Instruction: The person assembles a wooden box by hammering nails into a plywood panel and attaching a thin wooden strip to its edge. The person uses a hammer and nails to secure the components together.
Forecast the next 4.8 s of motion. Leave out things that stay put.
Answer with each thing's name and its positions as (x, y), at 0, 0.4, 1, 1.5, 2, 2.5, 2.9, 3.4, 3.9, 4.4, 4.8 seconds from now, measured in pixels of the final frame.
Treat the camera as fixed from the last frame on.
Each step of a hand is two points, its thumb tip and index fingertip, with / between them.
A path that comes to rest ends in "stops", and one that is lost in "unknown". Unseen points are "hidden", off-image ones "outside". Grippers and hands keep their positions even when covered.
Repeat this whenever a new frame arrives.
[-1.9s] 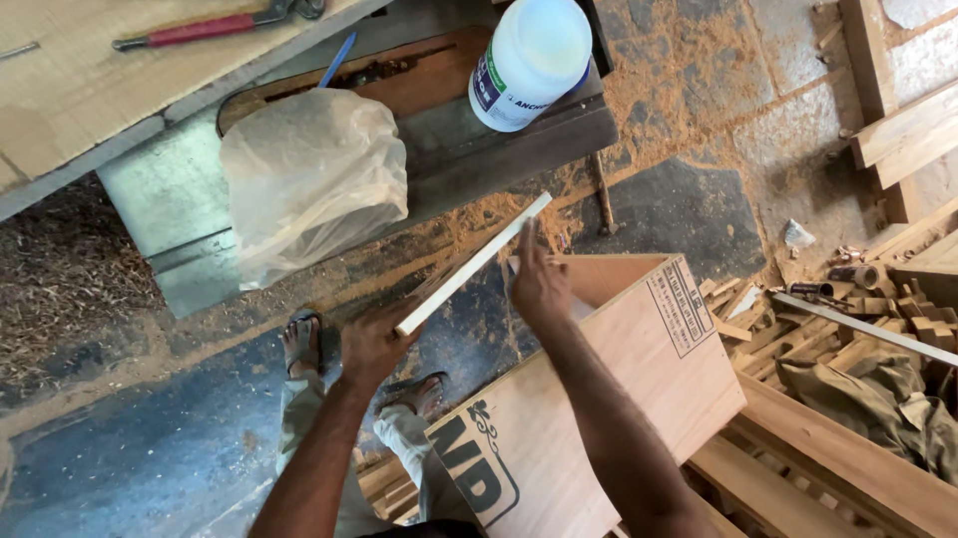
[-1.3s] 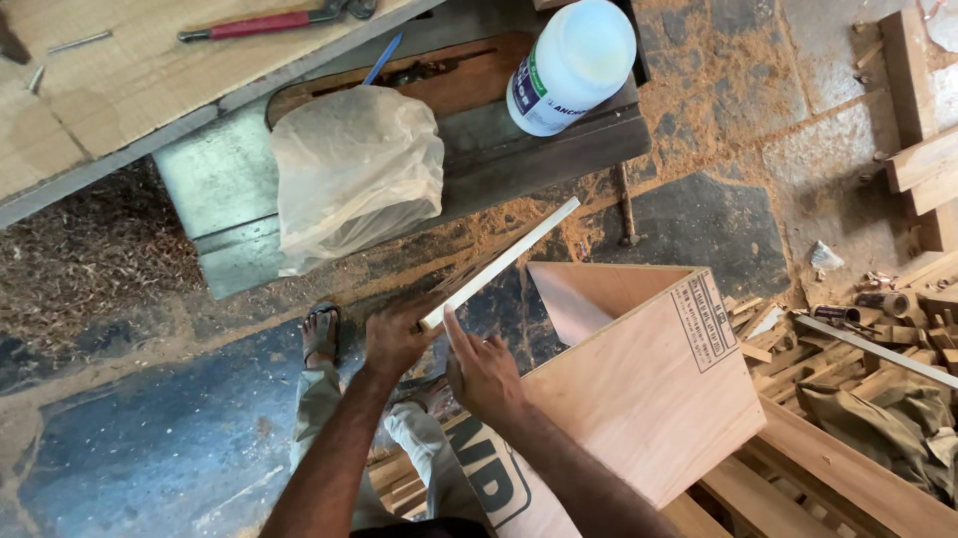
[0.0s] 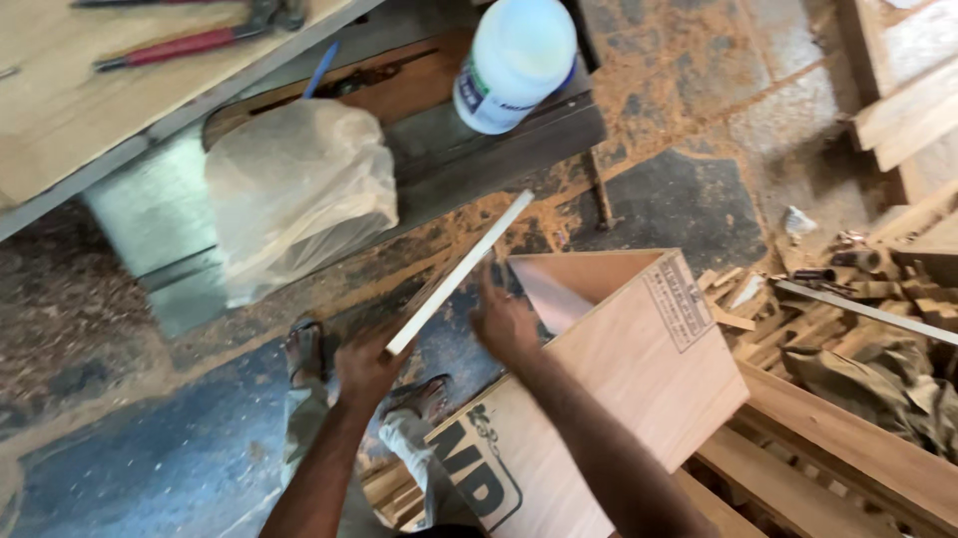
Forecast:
small plywood panel with white glued edge: (452, 278) (424, 318) (409, 379) (411, 407) (405, 414) (427, 445) (431, 438) (435, 456) (402, 399) (412, 395) (408, 392)
L-shaped plywood box assembly with printed logo: (596, 389) (596, 389) (603, 396) (628, 385) (625, 406) (600, 427) (590, 439) (583, 436) stops
left hand: (412, 340)/(403, 316) (404, 387)/(389, 363) (408, 463)/(394, 435) (413, 511)/(401, 452) (355, 349)/(374, 323) (385, 325)/(397, 355) (370, 349)/(389, 376) (377, 351)/(394, 383) (387, 354)/(407, 388) (405, 360)/(416, 400) (402, 359)/(416, 382)
right hand: (479, 309)/(481, 261) (555, 416)/(592, 394) (644, 485)/(622, 472) (654, 483)/(633, 480) (651, 499)/(630, 486) (633, 507)/(611, 494) (634, 510)/(615, 488) (631, 508)/(614, 486) (618, 517)/(601, 493) (609, 517)/(593, 498) (608, 513)/(595, 492)

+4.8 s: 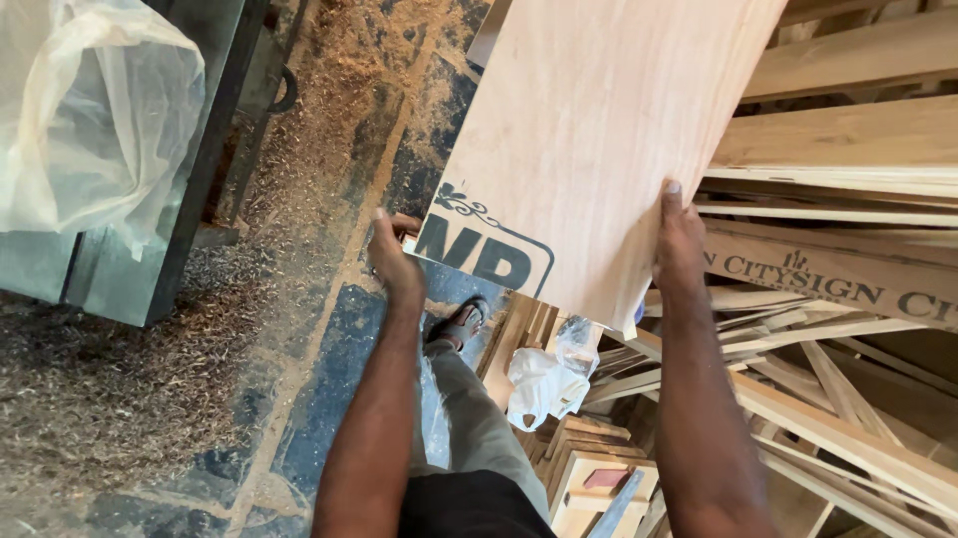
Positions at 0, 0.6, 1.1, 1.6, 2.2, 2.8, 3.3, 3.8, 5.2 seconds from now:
small plywood panel with white glued edge: (409, 239) (503, 282) (491, 293) (484, 297) (487, 296) (489, 293) (488, 290) (491, 286) hidden
L-shaped plywood box assembly with printed logo: (596, 138) (582, 121) (577, 133) (572, 138) (569, 133) (568, 129) (566, 120) (566, 113) (568, 126)
left hand: (374, 216)/(410, 226) (413, 235)/(401, 231) (416, 236)/(395, 247) (414, 248)/(403, 243) (412, 246)/(400, 240) (407, 241)/(393, 241) (401, 235)/(391, 244) (398, 238)/(390, 244) (401, 244)/(389, 250)
right hand: (674, 185)/(658, 182) (609, 311)/(607, 300) (602, 305)/(602, 300) (601, 308)/(598, 291) (596, 310)/(590, 295) (596, 311)/(600, 296) (591, 313)/(591, 314) (591, 313)/(602, 307) (585, 318)/(583, 322)

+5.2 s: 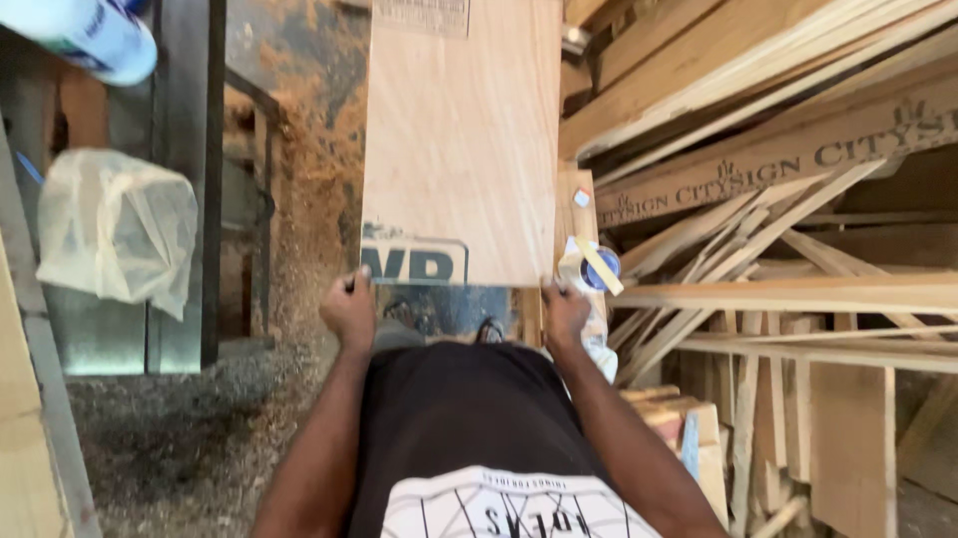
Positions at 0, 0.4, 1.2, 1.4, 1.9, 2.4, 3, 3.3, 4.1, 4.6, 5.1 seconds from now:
left hand: (366, 271)/(359, 280) (369, 289)/(345, 267) (365, 284)/(368, 267) (368, 283)/(368, 268) (364, 278)/(362, 265) (361, 280)/(361, 265) (360, 275)/(361, 264) (354, 280)/(334, 260) (363, 269)/(360, 274) (359, 277)/(360, 287) (366, 278)/(359, 285)
right hand: (546, 283)/(546, 288) (548, 280)/(553, 277) (547, 285)/(546, 283) (547, 284)/(546, 286) (536, 292)/(547, 265) (539, 289)/(542, 268) (538, 292)/(541, 270) (546, 286)/(562, 265) stops

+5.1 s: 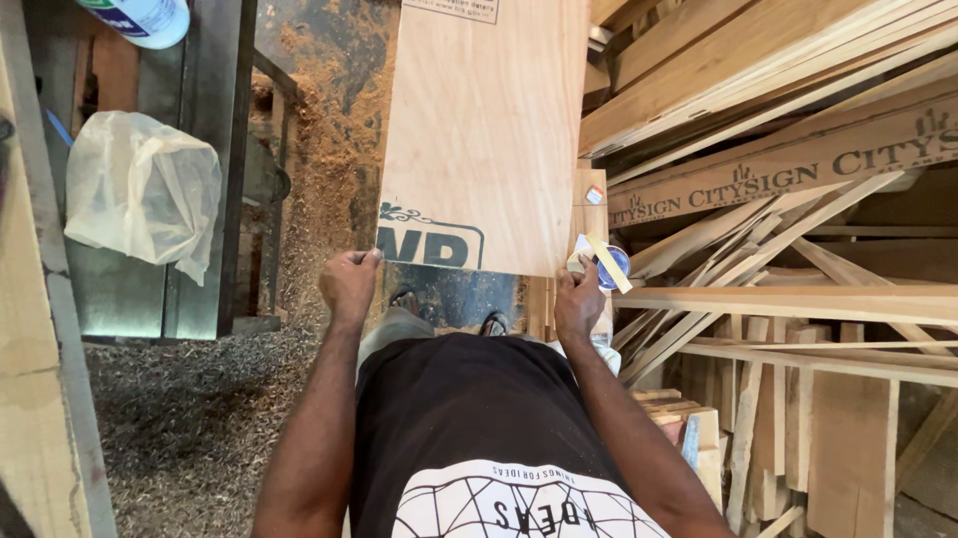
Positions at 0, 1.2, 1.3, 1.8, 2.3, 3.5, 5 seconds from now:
left hand: (377, 255)/(370, 261) (375, 256)/(371, 263) (373, 255)/(370, 262) (374, 255)/(371, 262) (371, 265)/(367, 244) (377, 251)/(371, 233) (378, 255)/(371, 259)
right hand: (561, 273)/(581, 258) (560, 273)/(581, 258) (559, 273)/(581, 258) (558, 273)/(578, 259) (560, 278)/(584, 251) (546, 287)/(556, 259) (557, 271)/(579, 256)

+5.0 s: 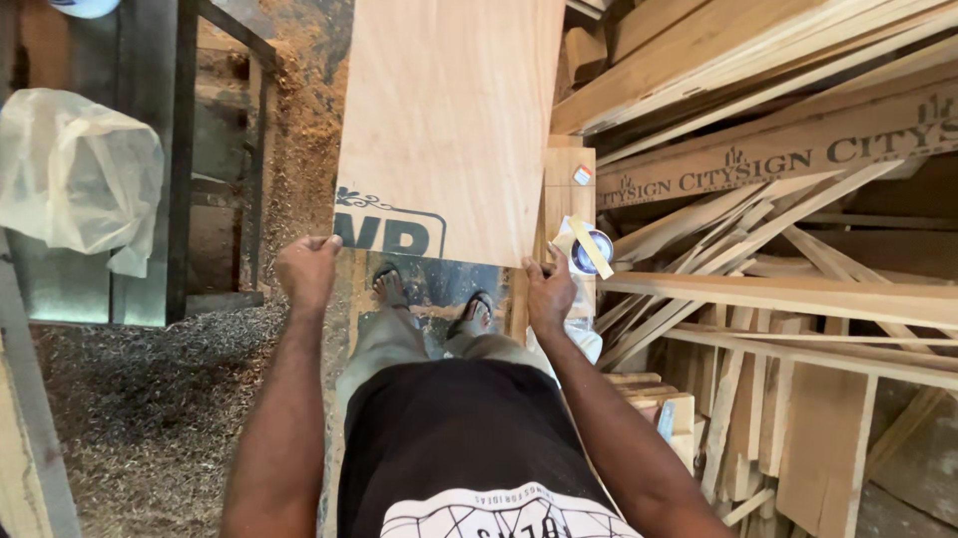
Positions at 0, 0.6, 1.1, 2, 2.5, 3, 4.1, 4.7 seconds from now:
small plywood panel with white glued edge: hidden hidden (233, 390) outside outside stops
L-shaped plywood box assembly with printed logo: (446, 97) (464, 106) (441, 118) (428, 79) stops
translucent plastic bag: (78, 173) (78, 173) (78, 173) (78, 173) (68, 218) (67, 204) (53, 210) (21, 206)
left hand: (337, 244)/(330, 248) (340, 247)/(331, 248) (241, 378)/(236, 369) outside outside outside outside outside
right hand: (526, 262)/(549, 247) (535, 269)/(556, 256) (470, 328)/(487, 309) (133, 311)/(130, 294) outside outside outside outside

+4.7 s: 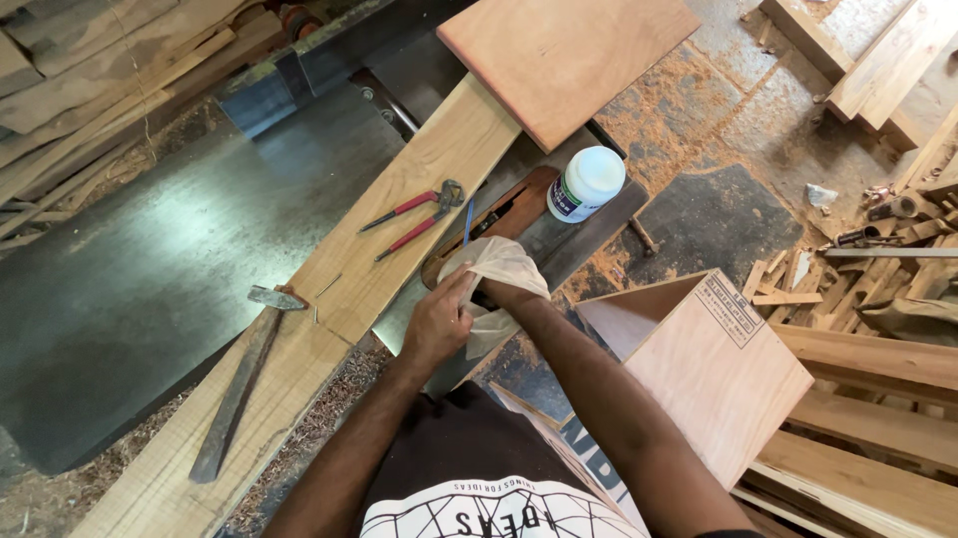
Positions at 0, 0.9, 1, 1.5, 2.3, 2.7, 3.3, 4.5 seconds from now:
translucent plastic bag: (494, 281) (499, 290) (499, 290) (501, 299) (486, 314) (503, 318) stops
bunch of nails: hidden hidden hidden hidden (485, 266) (357, 283) (372, 279) (374, 294)
left hand: (464, 315)/(469, 276) (468, 311)/(477, 269) (468, 312)/(477, 270) (467, 309)/(478, 269) (449, 316)/(451, 298) (348, 354)/(346, 345) (340, 322)/(337, 314) (369, 272)/(369, 271)
right hand: (477, 269)/(474, 263) (480, 281)/(475, 276) (480, 281)/(476, 275) (483, 281)/(483, 279) (481, 283)/(476, 271) (358, 291)/(353, 281) (379, 267)/(368, 249) (534, 303)/(530, 288)

